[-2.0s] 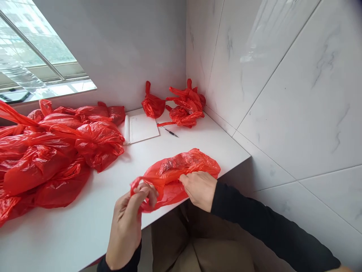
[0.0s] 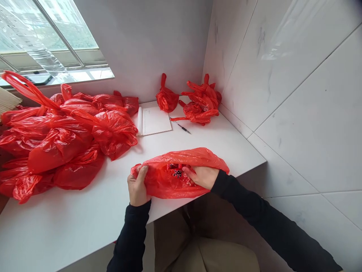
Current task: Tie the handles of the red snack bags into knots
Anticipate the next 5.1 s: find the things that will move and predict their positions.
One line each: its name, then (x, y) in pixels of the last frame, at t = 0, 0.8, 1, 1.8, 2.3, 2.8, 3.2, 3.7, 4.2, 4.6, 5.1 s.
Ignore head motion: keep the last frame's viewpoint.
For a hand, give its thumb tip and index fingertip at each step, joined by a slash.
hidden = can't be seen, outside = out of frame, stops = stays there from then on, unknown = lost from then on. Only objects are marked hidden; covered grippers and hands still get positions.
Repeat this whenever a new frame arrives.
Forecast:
red plastic snack bag: (178, 174) (180, 175) (181, 175) (190, 175) (191, 177) (192, 175) (203, 172) (203, 166) (202, 167) (201, 177) (203, 184)
left hand: (147, 166)/(146, 175) (149, 170)/(153, 168) (151, 171)/(154, 171) (164, 170)/(167, 163) (158, 187)/(160, 185) (154, 188)/(156, 191) (171, 186)/(178, 175) (200, 181)/(196, 153) (186, 179)/(191, 155) (190, 177)/(196, 155) (197, 171)/(202, 171)
right hand: (184, 166)/(182, 167) (191, 165)/(186, 165) (199, 180)/(195, 185) (211, 175)/(209, 179) (220, 173)/(220, 176) (218, 170)/(215, 171) (232, 156)/(229, 155) (221, 177)/(230, 179) (205, 164)/(207, 138) (216, 168)/(214, 171) (217, 173)/(202, 159)

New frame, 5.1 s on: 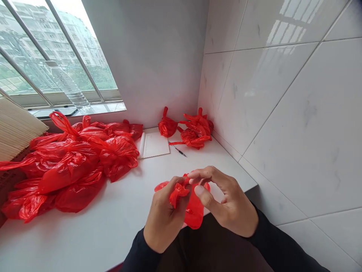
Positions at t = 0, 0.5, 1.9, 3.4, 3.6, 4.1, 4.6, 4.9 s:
red plastic snack bag: (189, 201) (186, 205) (183, 198) (178, 209) (180, 209) (181, 202) stops
left hand: (187, 190)/(191, 190) (180, 184)/(179, 201) (179, 194)/(177, 184) (167, 196)/(164, 191) (165, 198)/(167, 197) (156, 216)/(162, 214) (151, 218)/(155, 218) (150, 215)/(153, 215)
right hand: (200, 191)/(188, 179) (191, 183)/(179, 172) (179, 213)/(173, 176) (178, 188)/(172, 191) (178, 189)/(182, 190) (197, 172)/(198, 177) (203, 169)/(204, 173) (202, 171)/(203, 174)

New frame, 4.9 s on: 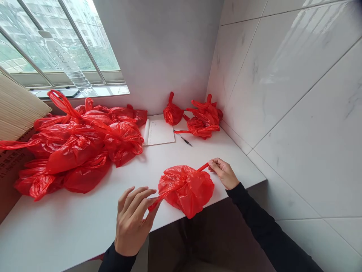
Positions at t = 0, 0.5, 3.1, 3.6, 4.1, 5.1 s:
red plastic snack bag: (186, 190) (189, 187) (71, 148) (62, 156) stops
red plastic snack bag: (199, 127) (199, 127) (199, 127) (193, 126) (199, 145) (180, 182)
left hand: (154, 202)/(157, 202) (169, 194)/(172, 198) (96, 128)/(78, 125) unknown
right hand: (210, 161)/(209, 165) (214, 156)/(212, 160) (199, 161)/(198, 165) (196, 135)/(196, 131) (202, 140)/(203, 141) (214, 169)/(210, 167)

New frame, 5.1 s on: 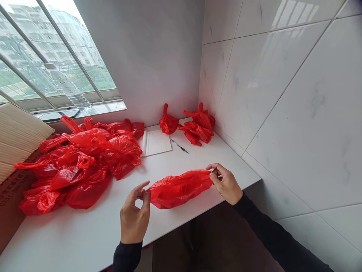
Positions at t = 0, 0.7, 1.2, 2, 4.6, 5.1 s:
red plastic snack bag: (178, 189) (175, 192) (174, 197) (169, 202) (168, 210) (168, 211)
left hand: (153, 192)/(151, 182) (152, 194)/(148, 181) (153, 203)/(149, 204) (138, 204)/(137, 210) (138, 201)/(139, 202) (135, 203)/(135, 202)
right hand: (209, 174)/(205, 172) (206, 177)/(205, 170) (209, 181)/(208, 167) (192, 206)/(190, 205) (186, 221)/(170, 203) (194, 206)/(186, 190)

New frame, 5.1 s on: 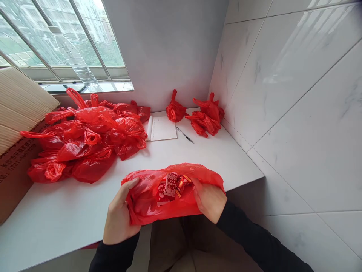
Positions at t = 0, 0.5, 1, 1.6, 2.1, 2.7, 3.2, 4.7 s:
red plastic snack bag: (172, 193) (172, 191) (176, 188) (178, 188) (178, 189) (177, 191) (176, 190) (174, 191)
right hand: (196, 192)/(188, 177) (196, 183)/(190, 169) (205, 183)/(202, 172) (189, 180)/(186, 181) (197, 179)/(189, 171) (195, 183)/(186, 177) (204, 194)/(188, 193) (198, 183)/(199, 186)

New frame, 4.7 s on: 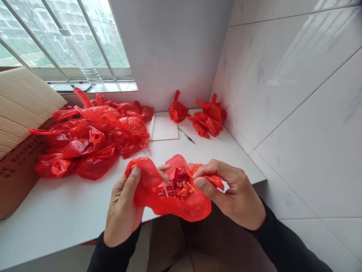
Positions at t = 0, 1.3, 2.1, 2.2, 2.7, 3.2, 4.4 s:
red plastic snack bag: (174, 190) (176, 196) (180, 200) (181, 200) (179, 188) (176, 188) hidden
left hand: (140, 170)/(152, 184) (174, 169)/(184, 180) (168, 184)/(176, 175) (170, 185)/(176, 176) (154, 199)/(157, 195) (150, 194)/(146, 208) unknown
right hand: (198, 183)/(199, 186) (189, 168)/(187, 168) (184, 178)/(172, 177) (183, 178)/(176, 181) (205, 161)/(204, 165) (196, 167)/(198, 171) (201, 165)/(198, 168)

